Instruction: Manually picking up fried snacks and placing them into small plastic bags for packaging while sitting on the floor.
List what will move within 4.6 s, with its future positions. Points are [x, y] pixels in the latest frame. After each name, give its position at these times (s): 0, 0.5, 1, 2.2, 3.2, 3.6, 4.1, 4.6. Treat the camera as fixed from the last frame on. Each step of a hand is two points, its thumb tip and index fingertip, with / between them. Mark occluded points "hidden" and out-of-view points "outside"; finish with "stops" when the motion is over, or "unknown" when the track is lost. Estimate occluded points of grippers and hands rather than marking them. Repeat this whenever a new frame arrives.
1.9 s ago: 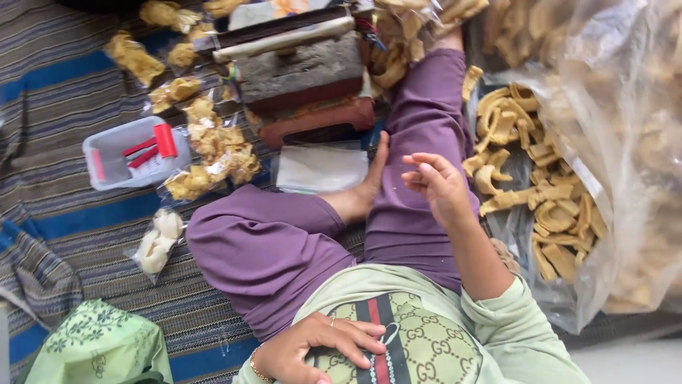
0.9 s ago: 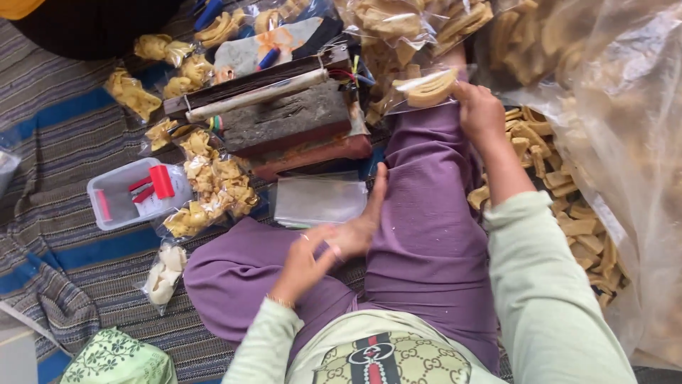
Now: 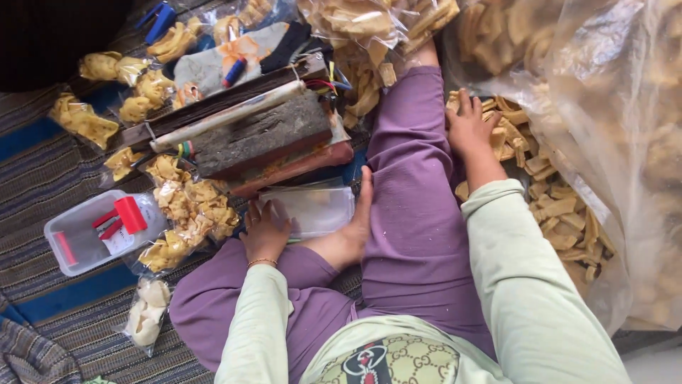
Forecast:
small clear plastic bag: [309, 210] [305, 206] [281, 235] [294, 318] [293, 283] [274, 281] [286, 273] [293, 267]
handful of curved fried snacks: hidden hidden [498, 200] [506, 168] [386, 283] [348, 268] [346, 257] [339, 266]
left hand: [290, 223]/[269, 203] [279, 220]/[263, 200] [250, 271]/[226, 247] [250, 335]/[242, 328] [308, 305]/[312, 291] [323, 302]/[327, 282] [338, 285]/[327, 266] [325, 271]/[311, 262]
right hand: [446, 124]/[446, 111] [480, 197]/[486, 177] [511, 213]/[531, 181] [488, 201]/[524, 180] [391, 306]/[367, 267] [357, 303]/[335, 262] [357, 292]/[336, 248] [356, 322]/[335, 261]

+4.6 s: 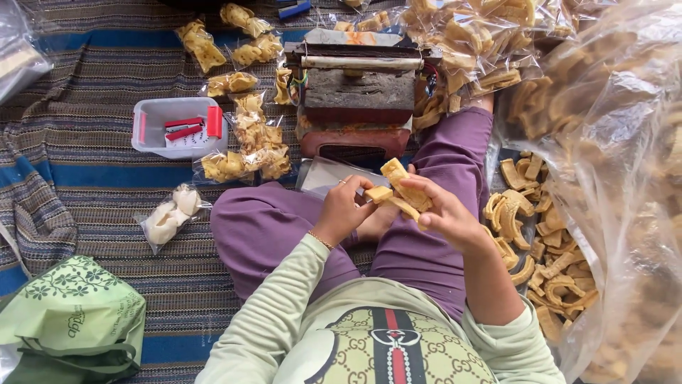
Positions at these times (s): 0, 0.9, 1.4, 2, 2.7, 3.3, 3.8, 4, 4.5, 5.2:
small clear plastic bag: [346, 196] [374, 208] [361, 190] [366, 175] [404, 227] [412, 251] [408, 224] [397, 225] [398, 227] [422, 235]
handful of curved fried snacks: [401, 190] [395, 189] [369, 191] [370, 180] [401, 230] [404, 255] [400, 224] [388, 226] [390, 230] [412, 238]
small fried snack piece: hidden hidden hidden hidden hidden hidden hidden hidden [504, 202] [448, 217]
left hand: [377, 202]/[371, 190] [378, 206]/[387, 180] [361, 200]/[367, 175] [371, 190]/[369, 149] [400, 247]/[403, 225] [407, 264]/[408, 233] [404, 222]/[400, 193] [393, 225]/[391, 197] [397, 230]/[396, 201] [419, 230]/[427, 195]
right hand: [412, 222]/[401, 184] [392, 210]/[389, 189] [391, 199]/[376, 185] [385, 188]/[383, 182] [426, 206]/[422, 201] [435, 222]/[432, 219] [531, 250]/[534, 249] [536, 233]/[540, 234] [507, 204]/[513, 191] [460, 211]/[452, 207]

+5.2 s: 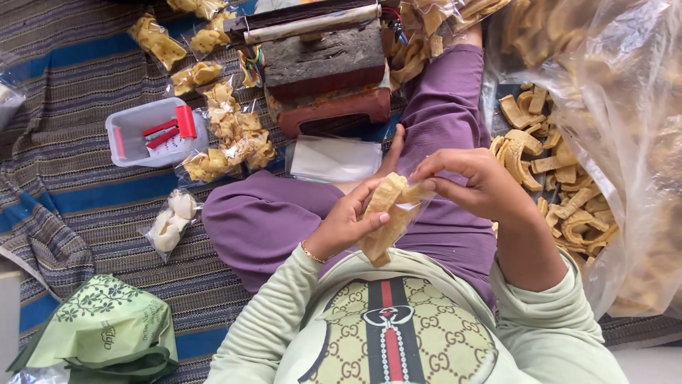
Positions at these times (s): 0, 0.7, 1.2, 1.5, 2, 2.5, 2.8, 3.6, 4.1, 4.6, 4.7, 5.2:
small clear plastic bag: [392, 215] [387, 204] [381, 209] [373, 202] [356, 195] [341, 122] [330, 93] [330, 119] [313, 197] [334, 232] [332, 233] hidden
handful of curved fried snacks: [387, 219] [384, 211] [380, 211] [376, 204] [356, 197] [342, 124] [331, 101] [329, 122] [312, 203] [339, 235] [337, 237] hidden
left hand: [389, 211]/[395, 172] [386, 222]/[387, 182] [359, 205]/[356, 193] [350, 196]/[351, 197] [332, 192]/[336, 183] [315, 107]/[316, 111] [296, 56]/[297, 57] [321, 100]/[321, 99] [265, 172]/[267, 173] [343, 226]/[340, 207] [339, 223]/[334, 206] [311, 261]/[324, 202]
right hand: [426, 185]/[417, 181] [427, 180]/[421, 154] [412, 205]/[408, 198] [400, 203]/[402, 200] [389, 197]/[386, 194] [364, 94]/[360, 92] [355, 42]/[357, 46] [345, 91]/[349, 75] [396, 180]/[388, 169] [356, 255]/[348, 248] [358, 256]/[350, 251] [430, 150]/[412, 109]

